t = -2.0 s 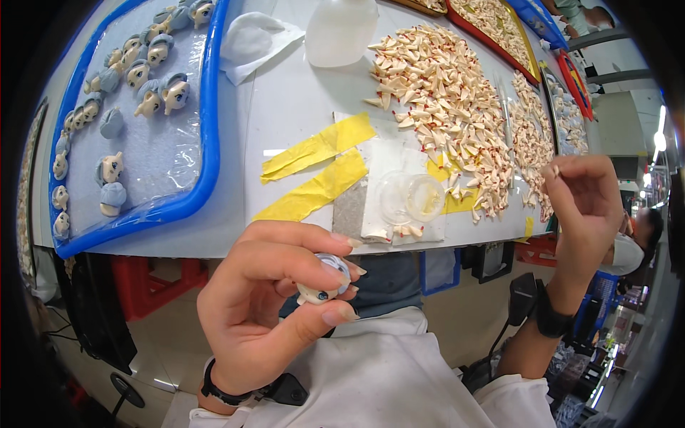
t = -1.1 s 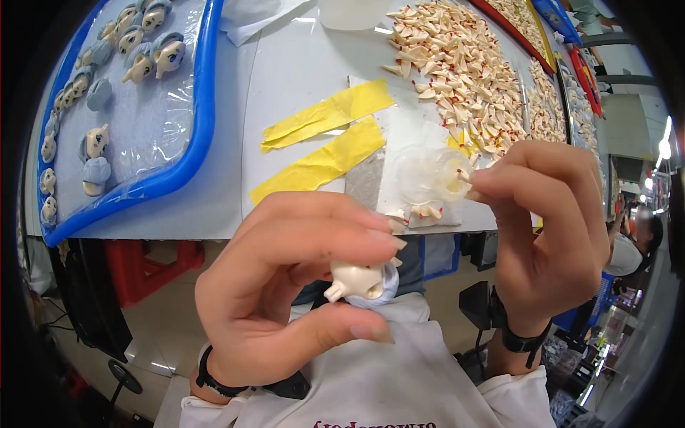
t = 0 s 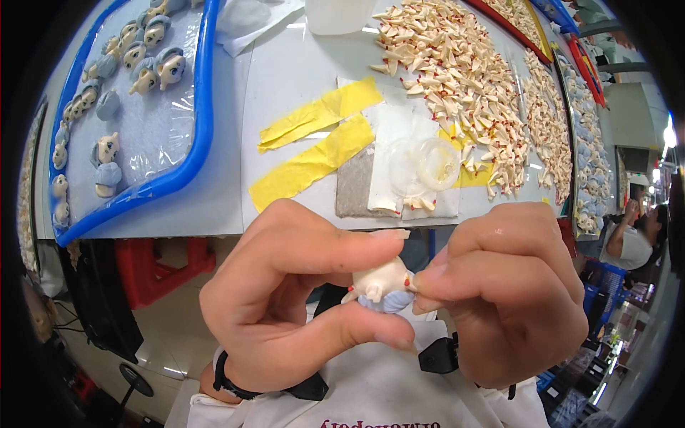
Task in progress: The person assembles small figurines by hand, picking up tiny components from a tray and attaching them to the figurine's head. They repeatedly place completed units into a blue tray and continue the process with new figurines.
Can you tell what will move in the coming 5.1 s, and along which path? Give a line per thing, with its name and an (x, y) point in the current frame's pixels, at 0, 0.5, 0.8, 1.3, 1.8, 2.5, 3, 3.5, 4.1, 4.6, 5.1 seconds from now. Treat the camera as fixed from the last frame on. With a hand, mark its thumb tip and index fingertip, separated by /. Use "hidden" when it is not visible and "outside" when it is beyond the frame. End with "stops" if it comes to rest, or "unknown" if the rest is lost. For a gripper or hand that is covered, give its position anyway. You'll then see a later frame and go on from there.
blue-haired figurine head: (382, 285) (594, 169) (604, 176) hidden hidden hidden hidden hidden hidden hidden hidden
blue-haired figurine head: (144, 76) (144, 76) (126, 93) (113, 107) (127, 179) (293, 237) (276, 255) (333, 251) (387, 295) (392, 305) (313, 214)
small pointed figurine ear: hidden hidden hidden hidden (579, 163) (444, 159) (495, 177) (516, 224) (424, 328) (410, 301) (487, 188)
left hand: (402, 362)/(364, 245) (228, 200)/(188, 130) (153, 133)/(160, 85) (122, 124)/(125, 101) (137, 243)/(114, 162) (287, 266)/(311, 199) (259, 239)/(299, 189) (371, 282)/(339, 206) (407, 336)/(390, 260) (419, 342)/(393, 263) (344, 288)/(263, 187)
right hand: (410, 283)/(413, 280) (589, 170)/(588, 150) (602, 176)/(606, 159) (565, 153)/(567, 146) (583, 176)/(591, 162) (468, 155)/(475, 141) (506, 182)/(523, 162) (524, 225)/(537, 204) (398, 341)/(459, 305) (409, 293)/(442, 292) (502, 199)/(505, 180)

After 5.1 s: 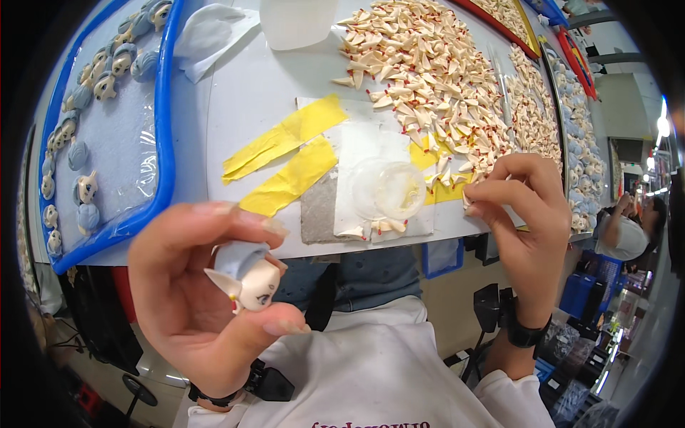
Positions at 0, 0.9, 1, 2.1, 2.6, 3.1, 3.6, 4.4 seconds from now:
blue-haired figurine head: (248, 276) (265, 291) (264, 292) (246, 296) (287, 301) (310, 328) (306, 306) (355, 323)
small pointed figurine ear: (468, 199) (528, 191) (525, 192) (529, 231) (558, 214) (545, 209) (418, 187) (383, 321)
left hand: (300, 326)/(224, 226) (318, 323)/(268, 270) (315, 323)/(266, 270) (292, 319)/(249, 276) (323, 352)/(295, 316) (333, 364)/(309, 309) (338, 364)/(299, 270) (378, 407)/(330, 280)
right hand: (484, 209)/(486, 191) (538, 200)/(537, 167) (536, 200)/(534, 169) (530, 234)/(538, 210) (563, 233)/(566, 217) (552, 214)/(556, 185) (442, 199)/(448, 187) (383, 327)/(409, 317)

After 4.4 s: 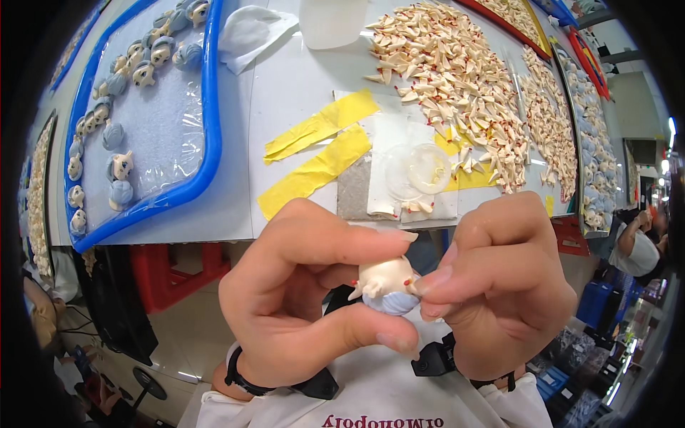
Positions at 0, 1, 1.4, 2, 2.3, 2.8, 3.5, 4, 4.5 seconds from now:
blue-haired figurine head: (387, 286) (308, 246) (292, 254) (287, 254) (290, 258) (315, 275) (327, 262) (361, 263) (375, 289)
small pointed figurine ear: (413, 285) (570, 216) (589, 204) hidden hidden hidden hidden hidden hidden
small pointed figurine ear: hidden hidden hidden (493, 158) (531, 133) (559, 157) (453, 172) (480, 195) (399, 285)
left hand: (407, 373)/(364, 248) (361, 308)/(269, 199) (339, 311)/(238, 202) (322, 301)/(241, 214) (324, 307)/(251, 218) (343, 325)/(287, 241) (355, 327)/(314, 218) (389, 328)/(345, 207) (396, 352)/(359, 250)
right hand: (413, 292)/(437, 279) (517, 263)/(532, 241) (585, 220)/(590, 207) (514, 167)/(514, 153) (543, 145)/(546, 139) (562, 154)/(560, 146) (475, 175)/(485, 162) (466, 211)/(481, 193) (418, 275)/(425, 279)

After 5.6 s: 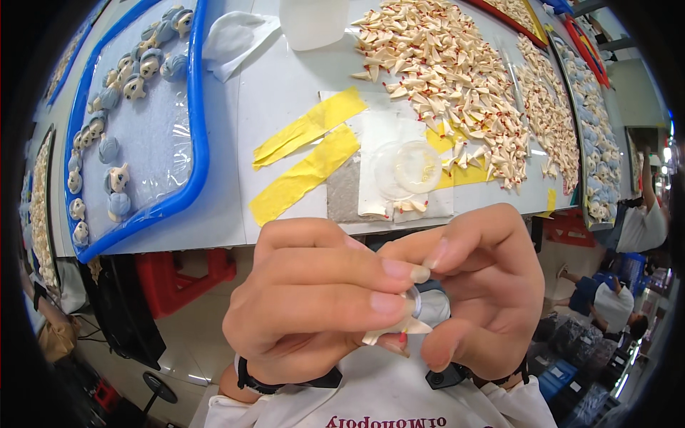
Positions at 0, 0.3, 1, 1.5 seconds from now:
left hand: (407, 338)/(374, 309) (416, 322)/(406, 305) (297, 298)/(284, 279) (158, 244)/(196, 218)
right hand: (432, 391)/(448, 247) (412, 372)/(448, 254) (625, 202)/(634, 188) (573, 277)/(576, 271)

